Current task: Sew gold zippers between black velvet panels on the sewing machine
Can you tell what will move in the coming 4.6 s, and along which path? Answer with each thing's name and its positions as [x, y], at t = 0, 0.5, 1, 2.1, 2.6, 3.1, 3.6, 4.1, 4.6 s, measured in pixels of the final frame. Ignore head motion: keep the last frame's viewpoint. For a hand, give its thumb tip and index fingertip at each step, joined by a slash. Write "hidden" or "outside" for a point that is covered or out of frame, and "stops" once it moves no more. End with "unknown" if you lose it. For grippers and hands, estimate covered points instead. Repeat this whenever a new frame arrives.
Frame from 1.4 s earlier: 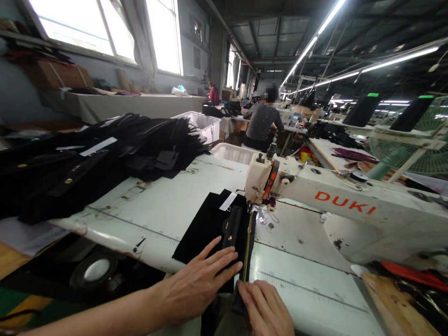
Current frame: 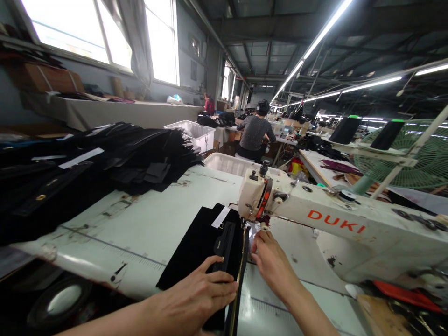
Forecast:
black velvet panel with leather tab and white label: [203, 250] [201, 248] [208, 230] [212, 232] [213, 237] [213, 226] [216, 214] [218, 211] [220, 207]
gold zipper with black tape: [240, 275] [239, 264] [242, 248] [242, 261] [240, 264] [242, 250] [243, 234] [243, 231] [244, 228]
left hand: outside/[246, 301] [214, 330]/[242, 300] [222, 288]/[247, 276] [231, 307]/[242, 277] [230, 309]/[244, 275] [229, 290]/[247, 256] [233, 264]/[245, 240] [233, 260]/[244, 240] [234, 257]/[247, 231]
right hand: [258, 253]/[252, 252] [256, 271]/[237, 255] [251, 256]/[237, 245] [256, 231]/[253, 233] unknown

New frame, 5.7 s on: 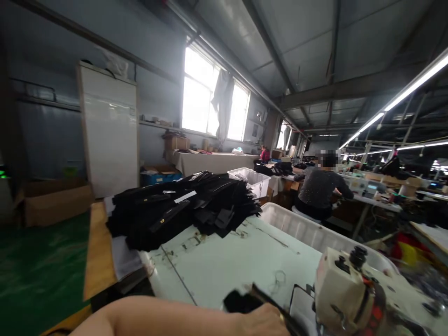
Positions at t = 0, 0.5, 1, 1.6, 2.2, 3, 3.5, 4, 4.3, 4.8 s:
black velvet panel with leather tab and white label: [246, 304] outside outside outside outside outside outside outside outside outside
gold zipper with black tape: [277, 310] outside outside outside outside outside outside outside outside outside
plain black velvet panel: hidden [194, 196] [224, 283] outside outside outside outside outside outside outside
left hand: outside [226, 186]/[225, 182] [248, 255]/[244, 262] outside outside outside outside outside outside outside

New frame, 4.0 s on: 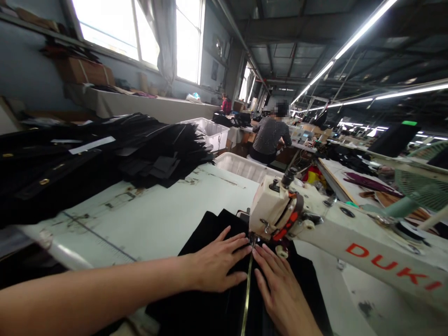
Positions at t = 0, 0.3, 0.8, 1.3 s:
black velvet panel with leather tab and white label: [291, 289] [301, 320] [304, 322] [306, 324]
plain black velvet panel: [206, 271] [206, 281] stops
left hand: [247, 275]/[255, 246] outside/[251, 299] outside/[231, 301] outside/[228, 316]
right hand: [259, 268]/[252, 249] [257, 325]/[254, 287] [267, 334]/[247, 304] outside/[247, 329]

